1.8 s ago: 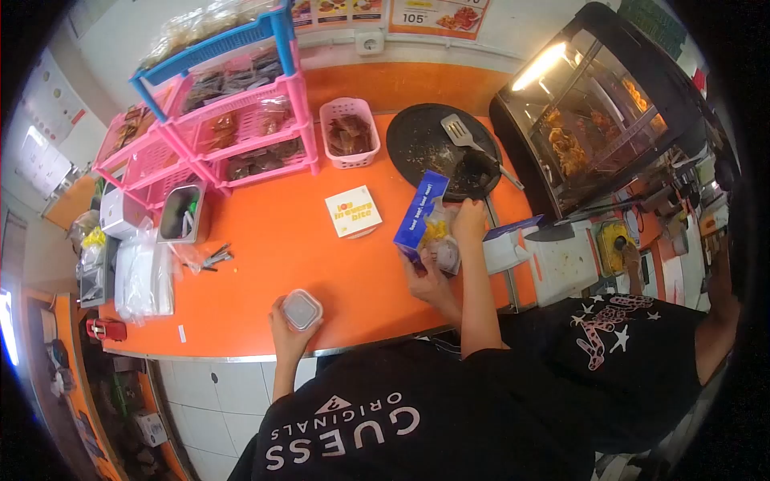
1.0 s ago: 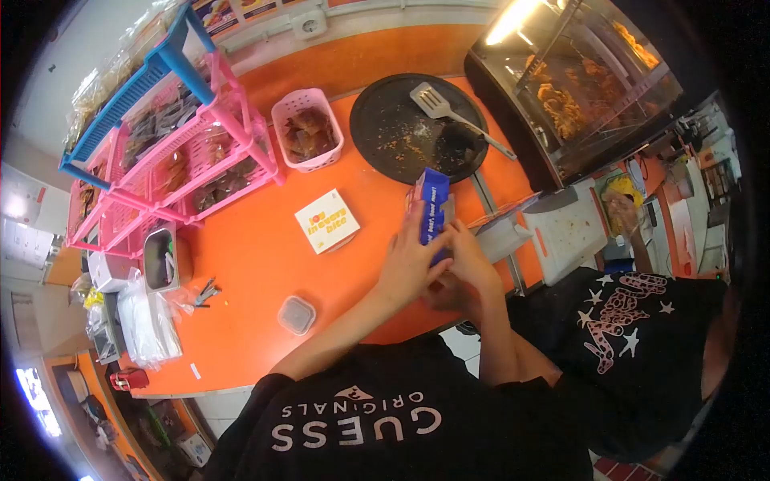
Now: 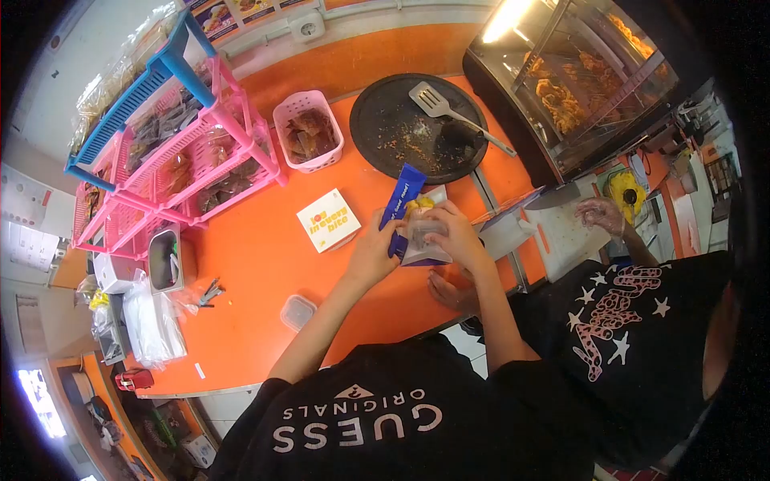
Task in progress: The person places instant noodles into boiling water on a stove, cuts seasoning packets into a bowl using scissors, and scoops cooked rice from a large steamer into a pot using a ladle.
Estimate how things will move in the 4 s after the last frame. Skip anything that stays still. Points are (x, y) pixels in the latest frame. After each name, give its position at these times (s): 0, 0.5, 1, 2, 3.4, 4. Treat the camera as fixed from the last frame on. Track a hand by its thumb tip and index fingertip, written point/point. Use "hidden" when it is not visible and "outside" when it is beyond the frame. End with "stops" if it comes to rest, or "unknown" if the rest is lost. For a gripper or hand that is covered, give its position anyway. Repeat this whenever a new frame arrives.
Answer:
small lidded plastic sauce cup: (297, 313) (297, 313) (297, 313) (297, 313) (297, 313) (322, 314)
clear lidded plastic cup: (425, 236) (420, 247) (428, 241) (425, 238) (404, 252) hidden
left hand: (396, 256)/(403, 225) (388, 256)/(390, 221) (392, 254)/(390, 219) (389, 255)/(392, 220) (376, 256)/(382, 220) (335, 328)/(313, 293)
right hand: (430, 238)/(427, 217) (423, 243)/(428, 229) (436, 233)/(442, 227) (424, 252)/(429, 229) (417, 262)/(415, 243) (382, 306)/(383, 297)

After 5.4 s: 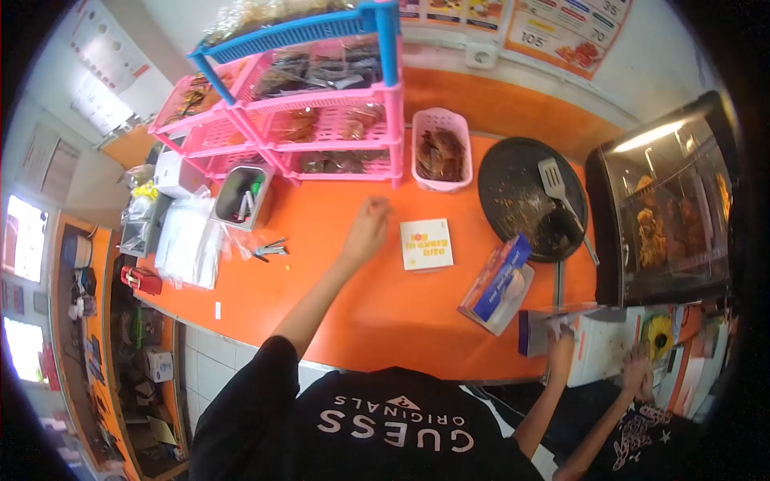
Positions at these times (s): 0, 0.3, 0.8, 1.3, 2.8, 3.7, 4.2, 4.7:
blue cardboard meal box: (497, 286) (497, 286) (497, 286) (497, 286) (454, 290) (380, 272) stops
red-brown sauce packet: hidden hidden hidden (461, 148) (449, 303) (361, 298) (367, 338) hidden
left hand: (386, 219)/(388, 210) (347, 162)/(342, 152) (340, 162)/(335, 159) (329, 161)/(327, 171) (438, 297)/(463, 273) (348, 261)/(371, 227) outside (394, 442)/(392, 437)
right hand: (551, 330)/(561, 325) (540, 348)/(541, 346) (448, 148)/(448, 144) (474, 130)/(468, 129) (465, 301)/(467, 296) (414, 420)/(429, 411) outside outside

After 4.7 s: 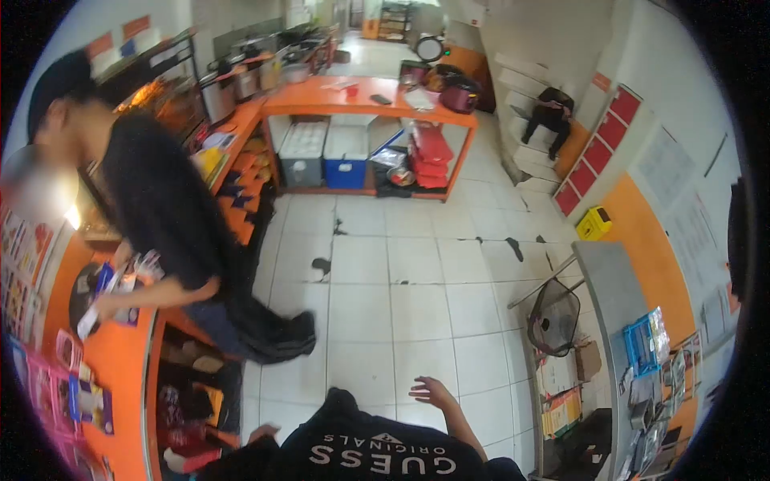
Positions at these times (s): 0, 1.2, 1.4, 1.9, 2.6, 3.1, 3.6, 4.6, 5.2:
left hand: (274, 430)/(274, 431) (453, 210)/(454, 211) (443, 206)/(440, 210) (523, 110)/(525, 112) (503, 63)/(505, 64) (475, 45)/(475, 45) (443, 35)/(442, 36) (376, 26)/(373, 26) (322, 62)/(324, 70)
right hand: (422, 378)/(415, 381) (530, 232)/(531, 235) (523, 170)/(521, 173) (527, 174)/(525, 177) (493, 101)/(493, 103) (473, 106)/(474, 107) (408, 73)/(405, 74) (337, 70)/(337, 72) (309, 58)/(308, 59)

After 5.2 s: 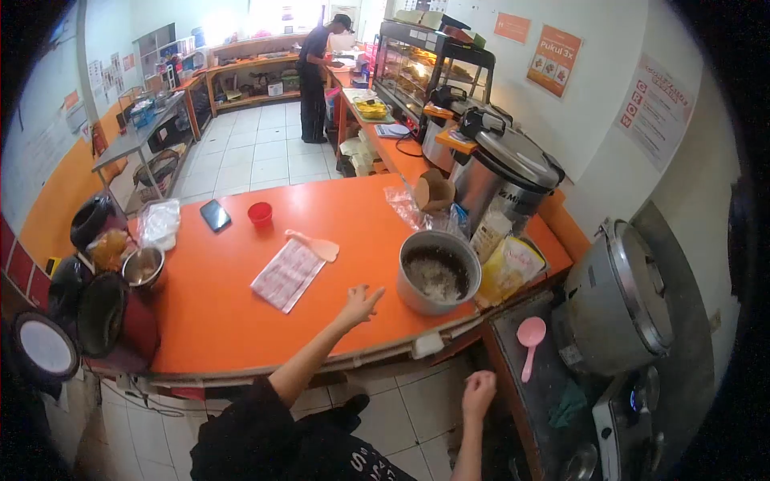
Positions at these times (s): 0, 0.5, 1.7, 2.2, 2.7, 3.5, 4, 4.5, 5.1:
metal rice cooker inner pot: (438, 273) (437, 275) (541, 330) (529, 333) (521, 335) (528, 332) stops
pink plastic ladle: (531, 340) (530, 338) (551, 377) stops
large steel steamer lid: (640, 286) (640, 286) (644, 291) (647, 280) (696, 230) (675, 220) (644, 256) stops
left hand: (382, 291)/(364, 285) (412, 285)/(410, 286) (530, 342)/(518, 339) (510, 324)/(497, 327) (498, 324)/(487, 324) (500, 312)/(490, 320) (439, 319)/(426, 316) (428, 324)/(416, 310) (433, 326)/(424, 312)
right hand: (475, 376)/(474, 379) (516, 345)/(523, 344) (662, 270)/(667, 258) (669, 254)/(669, 262) (727, 231)/(720, 240) (697, 206)/(695, 218) (650, 231)/(652, 233) (646, 237)/(647, 241) (655, 223)/(654, 216)

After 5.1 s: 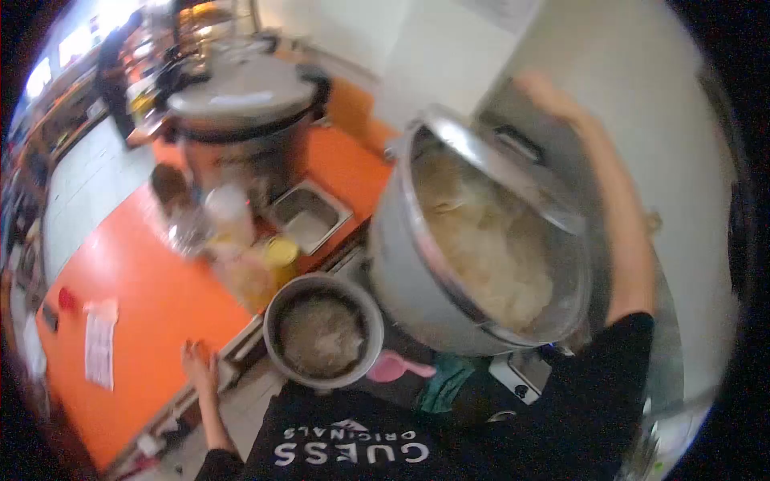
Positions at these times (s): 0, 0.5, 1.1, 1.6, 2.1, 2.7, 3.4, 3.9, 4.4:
left hand: (212, 354)/(197, 342) outside outside (285, 464)/(271, 463) (265, 456)/(257, 453) (269, 471)/(261, 468) outside outside outside
right hand: (512, 106)/(509, 95) (163, 351)/(133, 323) (252, 415)/(251, 407) (242, 358)/(244, 354) (232, 360)/(235, 357) (238, 382)/(241, 379) outside outside outside

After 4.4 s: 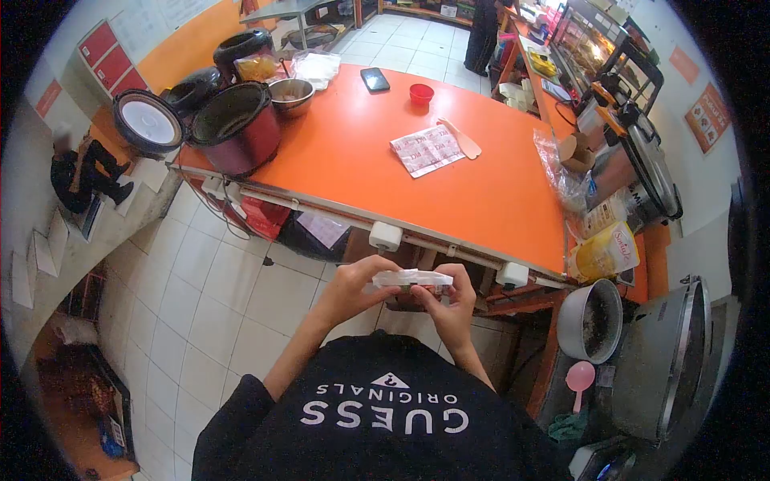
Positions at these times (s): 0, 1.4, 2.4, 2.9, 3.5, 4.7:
instant noodle packet: (413, 283) (375, 342) (413, 322) (446, 310) (515, 380) outside
left hand: (396, 284)/(394, 270) (378, 321)/(373, 287) (392, 346)/(397, 321) (429, 329)/(440, 325) (487, 394)/(503, 395) outside
right hand: (415, 289)/(433, 279) (383, 329)/(387, 322) (430, 327)/(436, 321) (467, 344)/(466, 315) (534, 399)/(548, 389) outside

